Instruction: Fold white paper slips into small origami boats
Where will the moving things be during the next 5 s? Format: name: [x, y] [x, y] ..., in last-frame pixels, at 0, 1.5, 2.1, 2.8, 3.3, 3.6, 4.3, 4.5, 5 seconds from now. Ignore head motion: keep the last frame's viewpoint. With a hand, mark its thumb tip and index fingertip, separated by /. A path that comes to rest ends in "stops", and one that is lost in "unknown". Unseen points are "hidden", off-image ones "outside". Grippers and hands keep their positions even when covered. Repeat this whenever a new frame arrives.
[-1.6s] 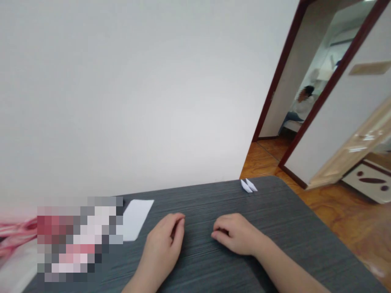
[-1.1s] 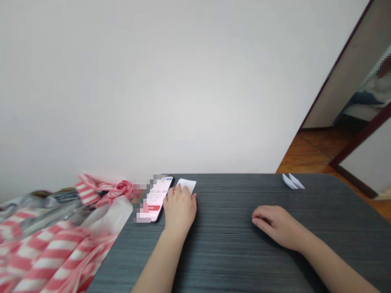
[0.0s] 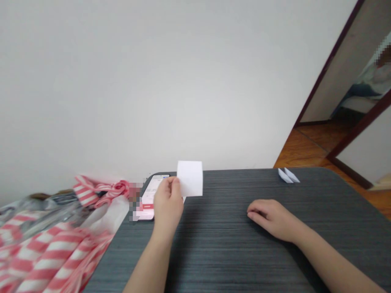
white paper slip: [190, 178] [241, 213] [242, 209] [243, 208] [247, 219] [248, 219] [250, 223] [250, 223] [248, 220]
left hand: [179, 180]/[182, 183] [232, 205]/[233, 203] [236, 207]/[236, 216] [235, 207]/[236, 217] [240, 216]/[239, 231] stops
right hand: [250, 215]/[250, 219] [247, 211]/[241, 202] [248, 209]/[244, 202] [249, 207]/[244, 202] [244, 211]/[241, 212] [244, 209]/[242, 214] [244, 210]/[243, 218] stops

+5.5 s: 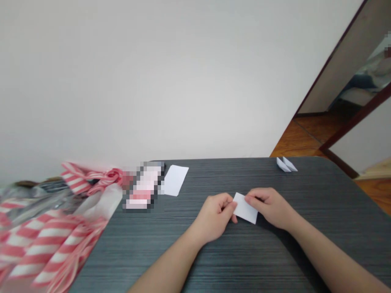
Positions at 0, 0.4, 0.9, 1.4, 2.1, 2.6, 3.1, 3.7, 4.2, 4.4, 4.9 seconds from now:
white paper slip: [245, 208] [244, 207] [243, 204] [241, 201] [240, 195] [238, 193] [237, 200] [238, 207] [243, 218] [239, 206] [240, 202]
left hand: [236, 203]/[236, 218] [235, 202]/[234, 215] [235, 200]/[234, 209] [233, 197]/[231, 206] [233, 196]/[231, 205] [231, 195]/[231, 204] [230, 192]/[231, 201] [233, 197]/[235, 208] [239, 206]/[239, 215] [234, 197]/[233, 204] [233, 199]/[234, 203]
right hand: [245, 198]/[248, 210] [246, 197]/[250, 209] [248, 195]/[252, 208] [250, 192]/[253, 204] [249, 193]/[258, 204] [248, 196]/[254, 207] [246, 202]/[256, 211] [246, 204]/[256, 214] [245, 203]/[249, 213] [245, 201]/[247, 207] [245, 199]/[248, 204]

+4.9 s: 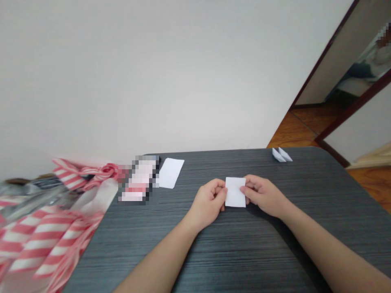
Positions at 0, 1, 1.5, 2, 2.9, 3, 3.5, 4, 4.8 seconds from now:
left hand: [228, 189]/[229, 193] [230, 190]/[228, 187] [230, 189]/[231, 197] [230, 190]/[232, 196] [231, 190]/[232, 197] [231, 190]/[232, 198] [233, 197]/[236, 207] [233, 196]/[235, 208] [231, 194]/[232, 205]
right hand: [240, 189]/[243, 194] [239, 192]/[232, 190] [240, 190]/[234, 187] [239, 191]/[233, 188] [239, 193]/[233, 188] [239, 193]/[233, 189] [236, 191]/[234, 197] [238, 189]/[237, 198] [240, 190]/[243, 199]

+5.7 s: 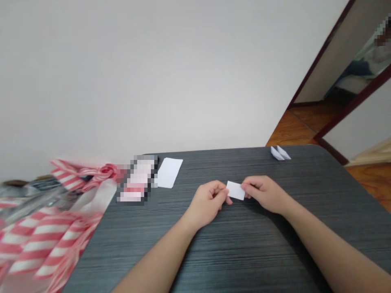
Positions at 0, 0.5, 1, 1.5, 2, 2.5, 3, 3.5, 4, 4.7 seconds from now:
white paper slip: [236, 190] [235, 196] [234, 199] [234, 200] [236, 194] [236, 195] [239, 193] [239, 198] [234, 191] [235, 191]
left hand: [230, 191]/[230, 199] [231, 191]/[230, 201] [231, 194]/[231, 206] [232, 193]/[231, 204] [228, 189]/[230, 203] [229, 190]/[230, 205] [232, 196]/[238, 191] [233, 197]/[234, 208] [231, 189]/[234, 196] [231, 190]/[233, 199]
right hand: [242, 187]/[244, 196] [241, 192]/[246, 203] [238, 194]/[245, 204] [238, 194]/[246, 205] [240, 187]/[244, 196] [240, 187]/[244, 195] [242, 184]/[247, 194] [240, 188]/[242, 197] [237, 202]/[235, 195] [237, 206]/[235, 195]

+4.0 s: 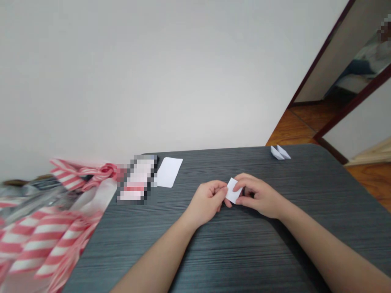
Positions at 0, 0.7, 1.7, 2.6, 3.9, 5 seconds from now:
white paper slip: [233, 190] [235, 191] [237, 198] [238, 191] stops
left hand: [231, 188]/[233, 196] [231, 189]/[232, 198] [234, 194]/[235, 206] [231, 191]/[234, 202] [233, 196]/[236, 202] [232, 195]/[234, 209]
right hand: [237, 202]/[234, 194] [237, 206]/[234, 195] [238, 189]/[238, 194] [236, 197]/[234, 190] [240, 190]/[237, 186] [239, 191]/[238, 183]

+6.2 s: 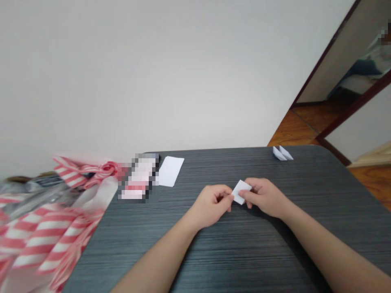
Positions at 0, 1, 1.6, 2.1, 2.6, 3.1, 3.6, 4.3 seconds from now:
left hand: [233, 198]/[234, 206] [235, 195]/[229, 207] [230, 191]/[227, 203] [235, 194]/[229, 204] [231, 192]/[227, 204] [235, 195]/[229, 205] [233, 193]/[230, 204] [234, 192]/[232, 197]

